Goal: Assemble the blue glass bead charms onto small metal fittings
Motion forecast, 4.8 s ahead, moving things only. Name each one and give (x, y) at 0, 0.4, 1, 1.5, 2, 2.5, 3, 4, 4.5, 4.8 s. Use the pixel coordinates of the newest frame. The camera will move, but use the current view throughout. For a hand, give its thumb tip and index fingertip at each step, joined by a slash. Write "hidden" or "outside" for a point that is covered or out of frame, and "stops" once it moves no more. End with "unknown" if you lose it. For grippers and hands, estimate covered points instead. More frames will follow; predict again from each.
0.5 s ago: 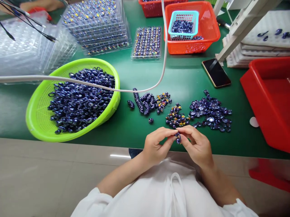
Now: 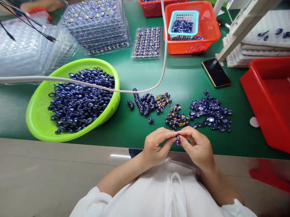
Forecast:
blue bead charm: (178, 139) (175, 135) (176, 134) (176, 142) (177, 144) (169, 140) hidden hidden hidden hidden
left hand: (176, 139)/(181, 136) (175, 134)/(176, 131) (176, 134)/(174, 132) (177, 137)/(177, 138) (183, 151)/(184, 139) (175, 149)/(175, 132) (101, 103)/(71, 85) (179, 133)/(181, 126) (177, 135)/(183, 131) (176, 138)/(183, 134)
right hand: (180, 137)/(178, 135) (177, 133)/(176, 131) (179, 135)/(178, 132) (178, 140)/(174, 135) (177, 148)/(173, 145) (170, 143)/(164, 138) (194, 126)/(191, 121) (185, 136)/(184, 131) (181, 135)/(179, 133) (181, 135)/(178, 135)

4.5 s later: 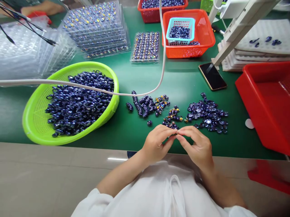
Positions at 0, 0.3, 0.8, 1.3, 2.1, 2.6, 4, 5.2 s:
blue and gold charm fitting: (177, 133) hidden hidden hidden (168, 129) (173, 132) (174, 136) (175, 137)
round blue bead piece: (150, 123) (150, 123) (149, 123) (148, 123) (156, 118) stops
left hand: (175, 137)/(181, 133) (174, 140)/(181, 136) (156, 127)/(155, 119) (152, 125)/(151, 121) (168, 130)/(170, 127) (177, 136)/(175, 129) (177, 141)/(175, 134) (175, 141)/(177, 135)
right hand: (179, 137)/(177, 135) (179, 137)/(176, 137) (184, 140)/(183, 143) (181, 140)/(181, 142) (174, 146)/(171, 146) (178, 141)/(177, 141) (177, 136)/(177, 139) (176, 135)/(179, 139)

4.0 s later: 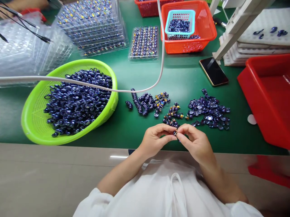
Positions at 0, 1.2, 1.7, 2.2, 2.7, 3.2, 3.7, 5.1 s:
left hand: (178, 139)/(176, 131) (176, 138)/(178, 132) (175, 132)/(173, 129) (174, 132)/(174, 130) (175, 134)/(179, 130) (178, 135)/(178, 133) (176, 131)/(175, 130) (175, 134)/(179, 129)
right hand: (178, 133)/(178, 137) (177, 133)/(180, 136) (181, 136)/(180, 134) (178, 136)/(176, 135) (179, 133)/(178, 135) (179, 134)/(179, 135) (184, 142)/(172, 141) (181, 135)/(178, 131)

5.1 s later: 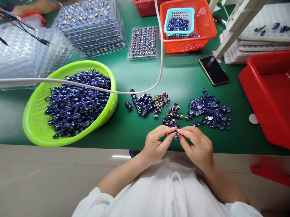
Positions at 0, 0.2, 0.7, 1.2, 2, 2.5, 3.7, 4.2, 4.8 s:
blue and gold charm fitting: (176, 135) (177, 134) (178, 135) (175, 129) (173, 130) (172, 131) (173, 133) (176, 135) (175, 138)
glossy blue cap: hidden hidden (195, 125) (194, 125) (179, 132) (176, 128) (174, 130) (175, 132) (175, 136)
left hand: (174, 135)/(179, 129) (175, 135)/(179, 130) (175, 136)/(180, 133) (174, 129)/(175, 124) (173, 128)/(173, 125) (171, 130)/(171, 126) (171, 133)/(175, 127) (174, 135)/(177, 131) (170, 137)/(177, 133)
right hand: (181, 135)/(177, 132) (181, 133)/(178, 131) (179, 134)/(178, 134) (196, 128)/(192, 125) (179, 135)/(179, 129) (177, 133)/(178, 128) (176, 134)/(176, 130) (176, 134)/(174, 129) (175, 135)/(174, 132)

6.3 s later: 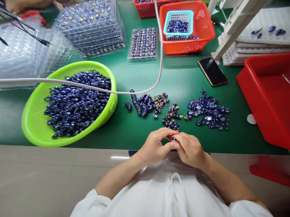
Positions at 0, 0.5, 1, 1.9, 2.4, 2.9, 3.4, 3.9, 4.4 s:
blue and gold charm fitting: (174, 139) (164, 138) hidden hidden hidden hidden hidden hidden hidden
blue and gold charm fitting: hidden hidden hidden (181, 127) (179, 132) (180, 137) (176, 136) hidden hidden
left hand: (179, 145)/(180, 136) (170, 147)/(170, 130) (90, 101)/(60, 88) (173, 130)/(175, 123) (180, 137)/(180, 133) (178, 142)/(180, 137) (177, 140)/(176, 138) (168, 135)/(171, 129) (153, 119)/(155, 120)
right hand: (176, 142)/(170, 139) (167, 142)/(158, 135) (187, 125)/(183, 119) (184, 128)/(184, 127) (184, 135)/(183, 132) (182, 142)/(182, 133) (179, 136)/(177, 137) (180, 137)/(180, 141) (179, 136)/(179, 141)

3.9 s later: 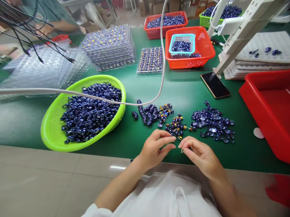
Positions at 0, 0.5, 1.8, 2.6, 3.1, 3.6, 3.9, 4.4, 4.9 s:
blue and gold charm fitting: hidden hidden (173, 140) (178, 145) (180, 144) (179, 145) (178, 145) (178, 146) (177, 142)
left hand: (173, 146)/(176, 140) (157, 129)/(160, 129) (172, 142)/(167, 140) (178, 148)/(179, 142) (179, 148)/(183, 142) (179, 149)/(179, 143) (179, 149)/(180, 144) (180, 150)/(182, 144) (177, 145)/(179, 140)
right hand: (185, 148)/(184, 152) (184, 147)/(184, 152) (179, 148)/(179, 150) (186, 145)/(186, 147) (183, 143)/(183, 146) (181, 144)/(183, 147) (181, 144)/(182, 148) (180, 145)/(183, 149) (178, 142)/(180, 145)

